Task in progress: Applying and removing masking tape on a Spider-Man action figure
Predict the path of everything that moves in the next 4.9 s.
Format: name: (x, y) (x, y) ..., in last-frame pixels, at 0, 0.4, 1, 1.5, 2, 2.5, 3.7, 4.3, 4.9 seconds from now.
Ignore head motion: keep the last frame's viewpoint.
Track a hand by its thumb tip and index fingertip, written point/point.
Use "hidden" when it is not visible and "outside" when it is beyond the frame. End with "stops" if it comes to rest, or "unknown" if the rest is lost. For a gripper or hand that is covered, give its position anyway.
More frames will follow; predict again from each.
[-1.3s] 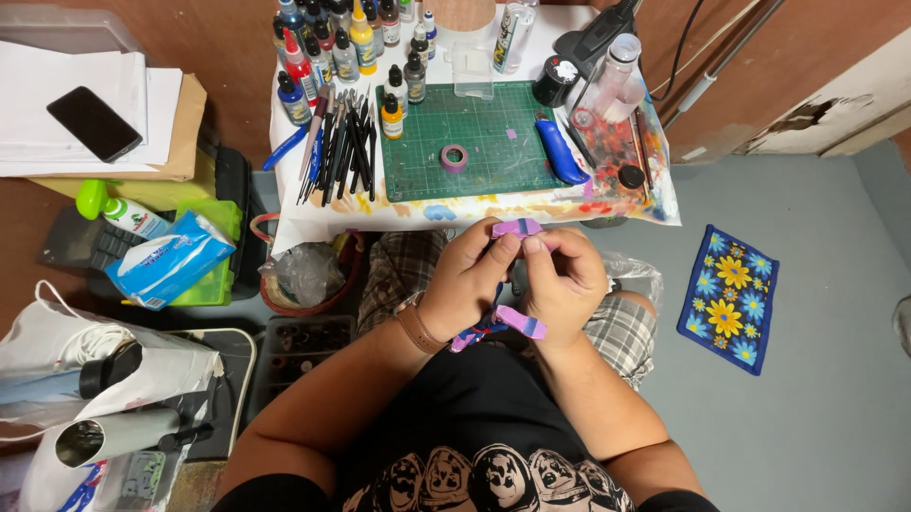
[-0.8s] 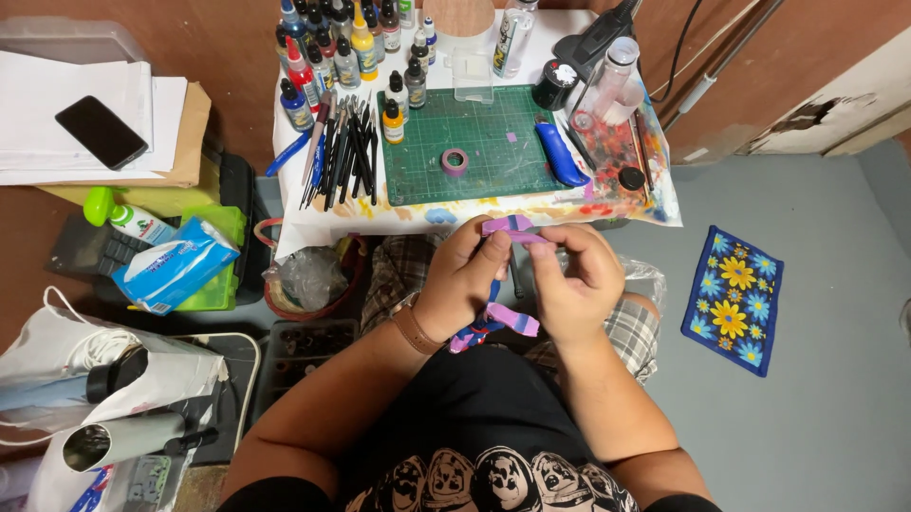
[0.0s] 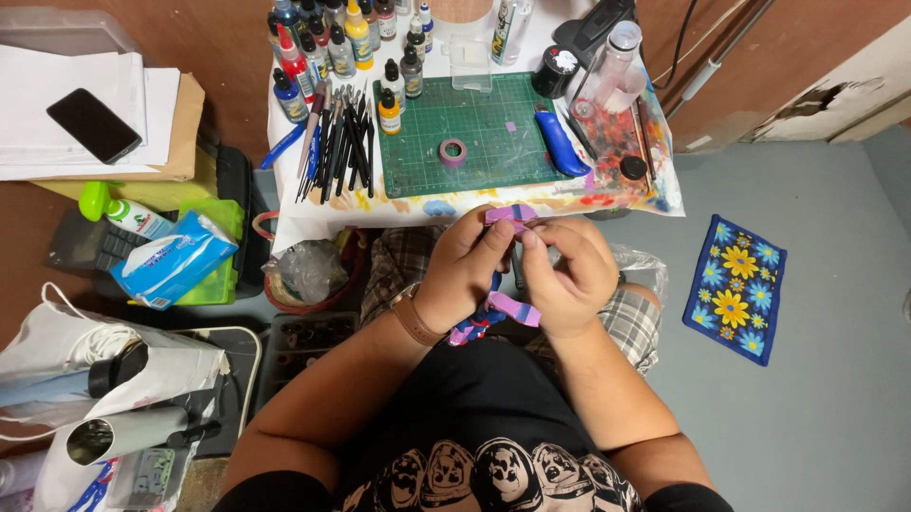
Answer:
Spider-Man action figure with purple masking tape: (492, 292) (493, 293) (493, 294) (493, 291) (493, 280) (493, 281) (495, 293) (494, 286) (469, 238)
left hand: (508, 213)/(513, 247) (507, 217)/(510, 250) (504, 220)/(508, 253) (507, 218)/(509, 250) (507, 204)/(509, 243) (509, 206)/(510, 247) (518, 218)/(517, 247) (517, 215)/(518, 243) (498, 121)/(499, 162)
right hand: (530, 230)/(537, 235) (531, 225)/(538, 233) (531, 225)/(539, 231) (531, 220)/(539, 226) (533, 211)/(538, 218) (533, 211)/(538, 218) (535, 219)/(538, 222) (548, 210)/(541, 210) (551, 135)/(546, 126)

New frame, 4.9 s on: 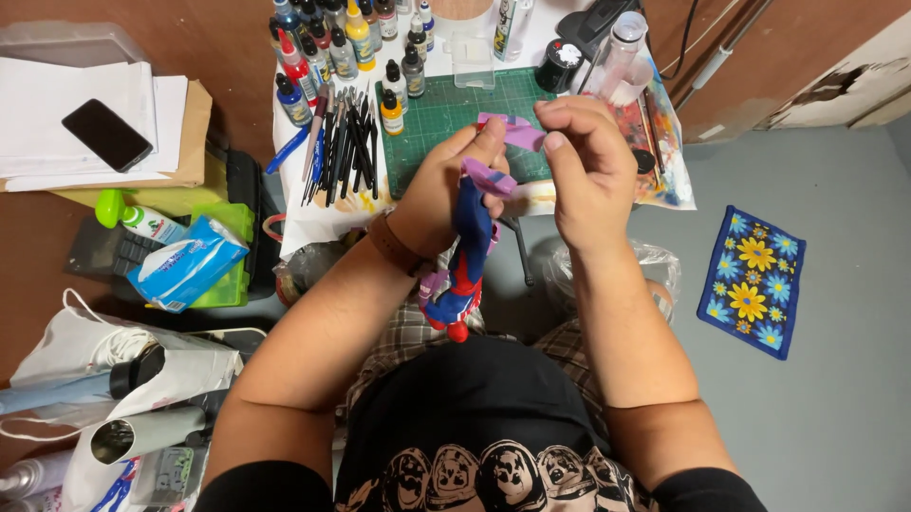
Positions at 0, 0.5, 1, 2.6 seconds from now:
Spider-Man action figure with purple masking tape: (471, 239) (468, 239) (461, 249) (383, 291)
left hand: (498, 120)/(500, 161) (494, 118)/(499, 157) (505, 136)/(503, 174) (400, 236)/(401, 249)
right hand: (552, 132)/(547, 123) (537, 127)/(536, 116) (517, 146)/(534, 127) (551, 189)/(542, 194)

